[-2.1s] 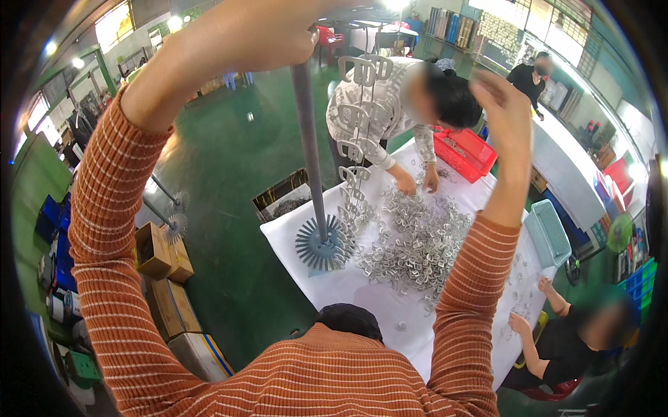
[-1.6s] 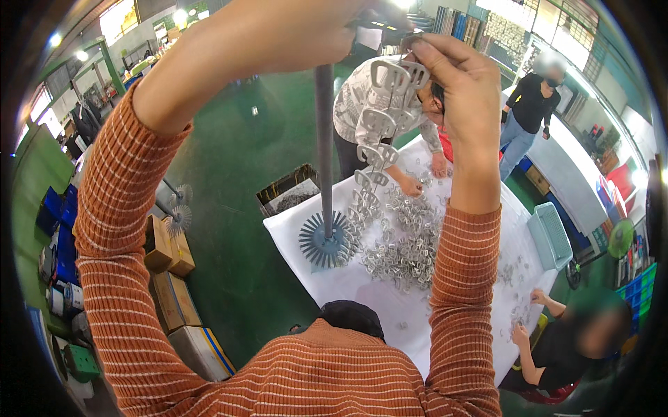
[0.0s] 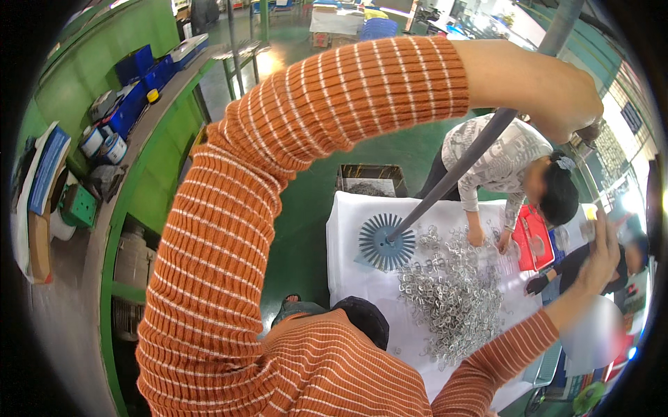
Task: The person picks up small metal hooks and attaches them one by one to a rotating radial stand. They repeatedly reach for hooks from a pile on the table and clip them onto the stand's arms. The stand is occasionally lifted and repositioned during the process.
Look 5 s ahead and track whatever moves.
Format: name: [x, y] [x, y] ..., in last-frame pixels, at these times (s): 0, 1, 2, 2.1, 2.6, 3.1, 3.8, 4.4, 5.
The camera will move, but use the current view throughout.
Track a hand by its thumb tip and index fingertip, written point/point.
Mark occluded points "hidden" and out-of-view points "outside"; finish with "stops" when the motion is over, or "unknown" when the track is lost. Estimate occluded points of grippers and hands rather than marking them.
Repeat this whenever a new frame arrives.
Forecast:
radial rack with blue bottom disc: [475, 153] [409, 121] [242, 101] [240, 107] [237, 135] [211, 108] [212, 96] [210, 101] [210, 101]
gray radial rack with white tie: [234, 52] [234, 52] [234, 52] [234, 52] [234, 52] [234, 52] [234, 52] [234, 52] [235, 27]
gray radial rack: [253, 50] [253, 50] [253, 50] [253, 50] [253, 50] [253, 50] [257, 9] [258, 35] [253, 29]
left hand: [559, 122]/[588, 140] [457, 15]/[487, 17] [227, 97]/[245, 71] [222, 105]/[235, 75] [199, 125]/[200, 90] [201, 66]/[197, 60] [189, 68]/[183, 68] [185, 59]/[170, 58] [273, 15]/[275, 10]
right hand: [603, 224]/[602, 213] [405, 17]/[412, 30] [240, 107]/[238, 101] [244, 111]/[240, 109] [232, 141]/[229, 134] [242, 139]/[242, 130] [241, 23]/[251, 14] [249, 16]/[258, 11] [217, 35]/[219, 31]

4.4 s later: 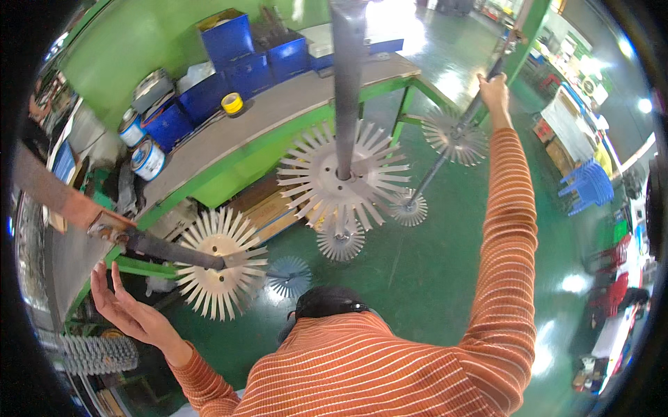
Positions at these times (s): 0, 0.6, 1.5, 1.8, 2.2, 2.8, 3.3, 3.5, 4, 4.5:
radial rack with blue bottom disc: [230, 266] [230, 266] [230, 266] [235, 258] [296, 216] [365, 191] stops
gray radial rack with white tie: [343, 181] [354, 164] [424, 133] [425, 139] stops
left hand: [116, 294]/[96, 270] outside outside unknown
right hand: [475, 73]/[497, 74] [331, 114]/[355, 95] [374, 81]/[393, 62] [172, 242]/[178, 195] [244, 169]/[262, 142] [386, 119]/[410, 87] [91, 299]/[86, 299] [80, 339]/[78, 340] unknown

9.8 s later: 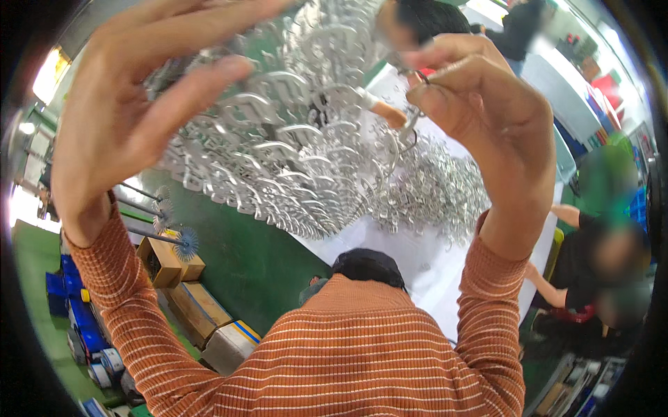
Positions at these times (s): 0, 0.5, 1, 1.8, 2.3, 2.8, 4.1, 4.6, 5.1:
radial rack loaded with metal buckles: [287, 141] [299, 164] [309, 185] [303, 132] [312, 128] [321, 126] [292, 132] [278, 147] [300, 139]
string of metal buckles: [386, 162] [465, 213] hidden hidden hidden hidden hidden hidden hidden
string of metal buckles: hidden hidden hidden [364, 136] [423, 142] hidden hidden hidden hidden
string of metal buckles: hidden hidden hidden hidden hidden hidden hidden [338, 104] [370, 112]
right hand: [419, 95]/[421, 92] [529, 135]/[523, 138] [552, 130]/[555, 128] [354, 56]/[343, 41] [486, 64]/[478, 52] [390, 48]/[375, 29] [366, 47]/[353, 35] [504, 72]/[512, 58] [366, 38]/[352, 28]

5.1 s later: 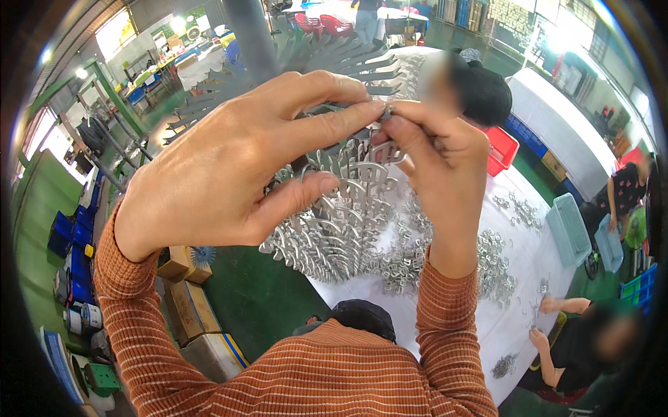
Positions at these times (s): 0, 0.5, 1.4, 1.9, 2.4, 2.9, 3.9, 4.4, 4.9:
radial rack loaded with metal buckles: [324, 198] [335, 201] [316, 201] [334, 205] [331, 205] [336, 207] [329, 223] [329, 212] [333, 209]
string of metal buckles: hidden hidden [372, 181] [401, 195] hidden hidden hidden hidden hidden
string of metal buckles: hidden hidden hidden hidden [391, 179] [434, 206] hidden hidden hidden
string of metal buckles: hidden hidden hidden hidden hidden hidden hidden [388, 184] [401, 192]
left hand: [315, 185]/[377, 112] [343, 168]/[411, 90] [329, 152]/[394, 81] [328, 185]/[398, 117] [350, 167]/[399, 95] [339, 171]/[405, 103] [348, 174]/[419, 118] [337, 166]/[397, 96] [339, 172]/[403, 123]
right hand: [392, 122]/[384, 111] [513, 150]/[514, 132] [537, 166]/[539, 153] [420, 131]/[409, 119] [498, 142]/[498, 124] [479, 129]/[471, 117] [449, 130]/[441, 121] [500, 148]/[502, 127] [411, 130]/[403, 118]

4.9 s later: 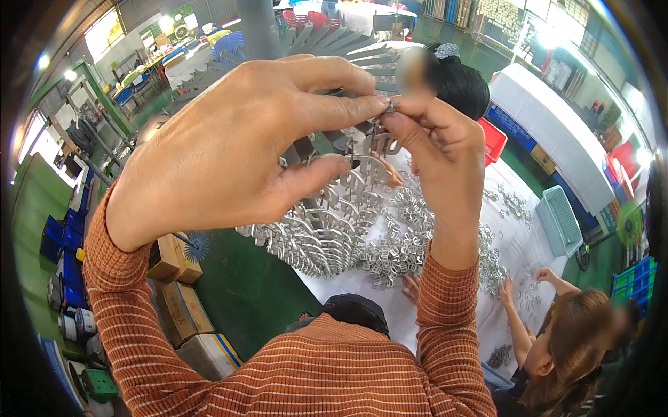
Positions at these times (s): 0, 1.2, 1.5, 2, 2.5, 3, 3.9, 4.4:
string of metal buckles: hidden [387, 184] [412, 191] hidden hidden hidden hidden hidden
string of metal buckles: hidden hidden hidden [361, 163] [394, 175] hidden hidden hidden
left hand: [318, 162]/[381, 111] [318, 157]/[400, 108] [315, 145]/[393, 102] [318, 131]/[362, 79] [321, 160]/[383, 95] [318, 148]/[365, 89] [326, 144]/[374, 84] [310, 163]/[378, 100]
right hand: [391, 119]/[383, 108] [409, 114]/[399, 104] [460, 127]/[450, 115] [440, 119]/[438, 99] [419, 109]/[410, 102] [495, 143]/[501, 126] [509, 148]/[515, 134] [413, 113]/[403, 105]

